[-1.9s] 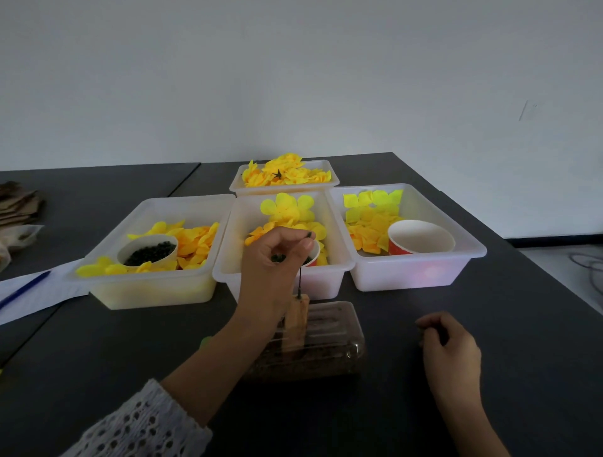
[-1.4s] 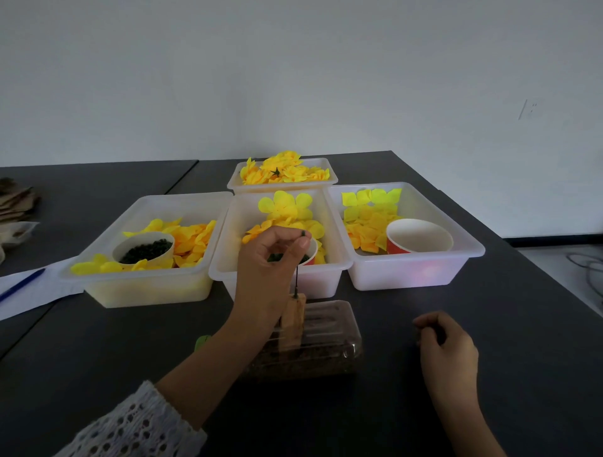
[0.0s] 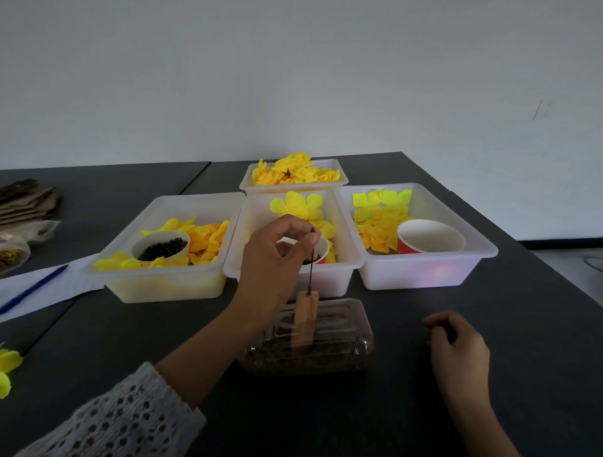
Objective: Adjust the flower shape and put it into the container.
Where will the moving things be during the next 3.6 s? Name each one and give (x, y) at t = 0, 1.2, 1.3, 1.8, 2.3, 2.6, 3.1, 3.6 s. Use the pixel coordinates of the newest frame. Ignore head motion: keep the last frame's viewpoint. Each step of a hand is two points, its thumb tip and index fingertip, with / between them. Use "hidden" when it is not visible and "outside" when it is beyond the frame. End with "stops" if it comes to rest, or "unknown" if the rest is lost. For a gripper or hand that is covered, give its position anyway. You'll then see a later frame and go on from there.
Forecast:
small dark green stem tube: (313, 230) (314, 276) (314, 275) (314, 282) stops
small yellow petal layer: hidden hidden hidden hidden hidden hidden (195, 213) (261, 193)
left hand: (313, 233)/(318, 234) (312, 279)/(313, 275) (313, 278)/(315, 275) (174, 213)/(192, 216) (188, 239)/(195, 236) (186, 256)/(193, 256) (192, 186)/(195, 188) (256, 168)/(261, 166)
right hand: (439, 330)/(425, 322) (438, 330)/(424, 322) (439, 331)/(423, 323) (435, 329)/(419, 321) (344, 294)/(327, 292) (332, 321)/(311, 319) (337, 284)/(317, 282) (250, 177)/(261, 207)

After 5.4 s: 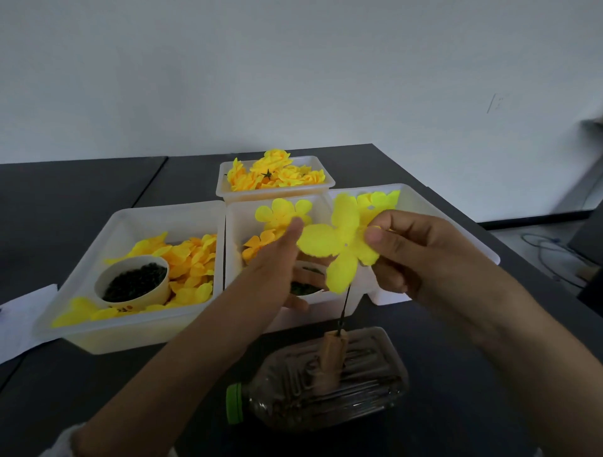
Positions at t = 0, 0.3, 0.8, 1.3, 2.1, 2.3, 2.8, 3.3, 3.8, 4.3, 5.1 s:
small yellow petal layer: (343, 242) (348, 274) (344, 288) (336, 334) (338, 336) (341, 351) (332, 338) (337, 337) (337, 338) (338, 338) (339, 342)
green plastic bud cap: hidden hidden hidden hidden hidden hidden hidden (359, 286) (341, 288) (345, 279) hidden
left hand: (313, 224)/(332, 245) (324, 257)/(328, 282) (314, 271)/(327, 287) (311, 319)/(310, 344) (365, 325)/(365, 335) (350, 316)/(356, 344) (354, 325)/(356, 342) (369, 333)/(362, 338) (369, 333)/(362, 340) (369, 333)/(361, 342) (366, 335)/(362, 314)
right hand: (368, 238)/(371, 253) (365, 257)/(365, 272) (363, 269)/(356, 287) (350, 310)/(355, 335) (289, 275)/(287, 276) (296, 275)/(294, 281) (303, 239)/(302, 237) (357, 282)/(352, 265) (340, 280)/(337, 269) (338, 270)/(335, 271) (327, 326)/(336, 330)

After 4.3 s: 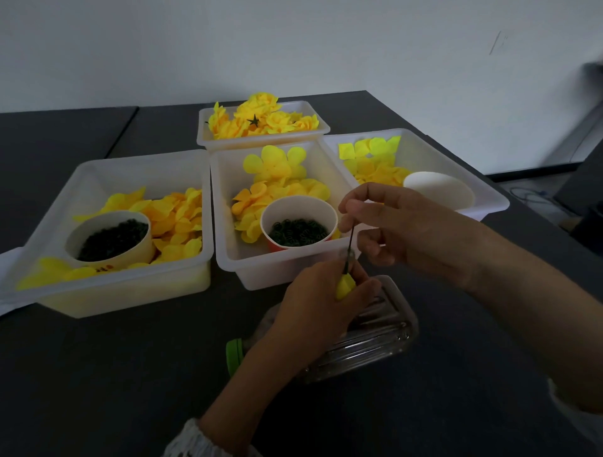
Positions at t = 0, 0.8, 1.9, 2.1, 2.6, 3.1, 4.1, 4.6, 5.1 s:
green plastic bud cap: (355, 221) hidden (345, 278) (345, 278) (345, 278) (345, 278) hidden hidden hidden
rounded yellow petal layer: hidden hidden hidden (318, 190) (322, 129) (354, 214) (347, 283) (347, 290) (347, 290)
left hand: (379, 280)/(371, 290) (374, 283)/(369, 262) (381, 286)/(355, 271) (381, 287)/(355, 269) (356, 315)/(343, 245) (307, 188)/(318, 236) (317, 283)/(302, 311) (226, 124)/(257, 142) (206, 125)/(236, 140)
right hand: (349, 209)/(343, 213) (334, 275)/(343, 278) (314, 196)/(321, 186) (317, 180)/(322, 178) (356, 123)/(354, 131) (384, 197)/(392, 213) (368, 269)/(379, 278) (323, 180)/(312, 171) (295, 171)/(307, 169)

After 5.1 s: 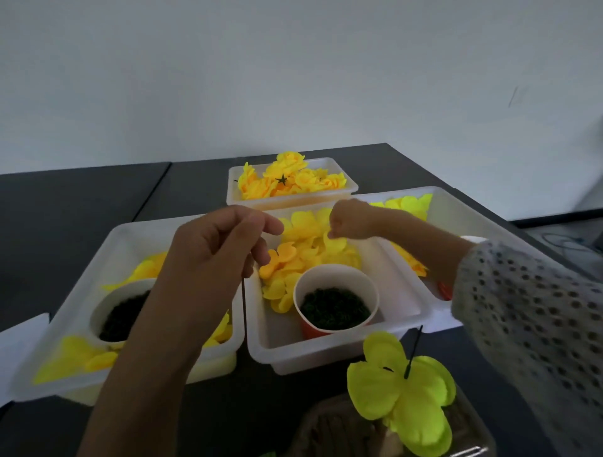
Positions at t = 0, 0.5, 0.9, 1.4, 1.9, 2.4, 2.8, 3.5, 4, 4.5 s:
rounded yellow petal layer: (334, 245) (367, 204) (412, 319) (422, 330) (418, 325) (419, 325) (421, 340) (412, 348) (398, 383) (403, 389)
left hand: (251, 215)/(282, 231) (307, 238)/(323, 262) (361, 319)/(350, 347) (393, 349)/(400, 399) (389, 358)/(408, 401) (377, 345)/(396, 394) (379, 360)/(396, 403) (382, 370)/(392, 422) (388, 399)/(366, 449) (327, 357)/(316, 384)
right hand: (327, 234)/(339, 232) (399, 175)/(388, 198) (451, 287)/(441, 312) (428, 274)/(424, 304) (418, 268)/(412, 295) (443, 275)/(435, 308) (438, 284)/(443, 320) (422, 289)/(417, 316) (398, 334)/(405, 351) (447, 219)/(452, 238)

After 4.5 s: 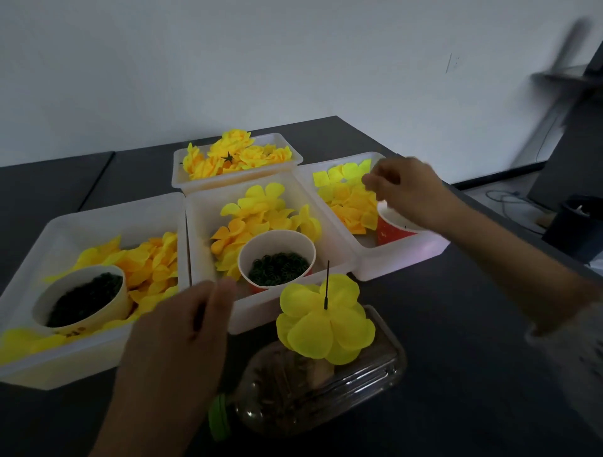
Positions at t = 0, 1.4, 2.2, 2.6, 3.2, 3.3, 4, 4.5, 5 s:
pointed yellow petal layer: hidden (347, 189) (339, 154) (309, 248) (326, 371) (337, 367) (348, 281) (331, 275) (332, 269)
pointed yellow petal layer: hidden hidden (382, 134) hidden (466, 382) (446, 384) stops
left hand: (233, 288)/(239, 319) (182, 218)/(202, 244) (254, 224)/(265, 251) (306, 275)/(294, 228) (308, 359)/(302, 299) (317, 358)/(309, 292) (281, 275)/(305, 313) (279, 269)/(284, 305) (278, 256)/(281, 295)
right hand: (364, 175)/(370, 191) (359, 209)/(366, 178) (357, 142)/(360, 142) (319, 216)/(333, 223) (419, 319)/(433, 323) (407, 313)/(417, 317) (351, 216)/(378, 258) (365, 249)/(383, 282) (369, 244)/(382, 276)

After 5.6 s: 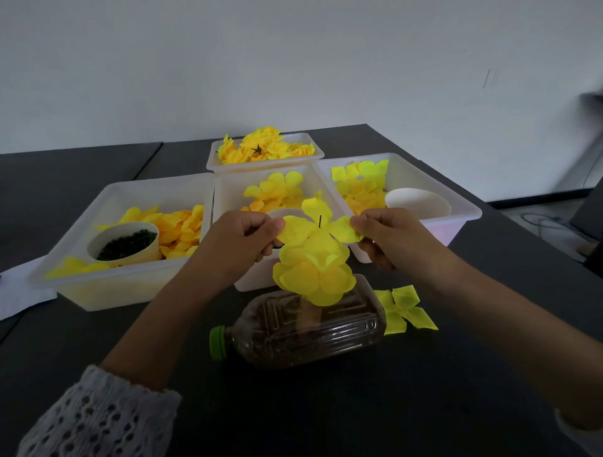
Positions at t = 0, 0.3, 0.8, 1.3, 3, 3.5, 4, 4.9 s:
pointed yellow petal layer: (318, 229) (315, 257) (314, 262) (313, 257) (329, 263) (334, 261) (331, 256) (314, 261)
pointed yellow petal layer: (401, 310) (401, 310) (401, 310) (402, 311) (303, 196) (333, 217) (325, 211) (295, 186)
left hand: (278, 217)/(280, 243) (279, 246)/(277, 271) (283, 259)/(280, 288) (238, 226)/(243, 274) (292, 212)/(318, 216) (328, 209)/(334, 212) (323, 203)/(331, 217) (288, 191)/(300, 192)
right hand: (351, 215)/(363, 241) (341, 249)/(356, 272) (340, 256)/(353, 283) (396, 292)/(399, 282) (336, 248)/(348, 260) (330, 241)/(332, 252) (332, 231)/(338, 254) (328, 164)/(324, 210)

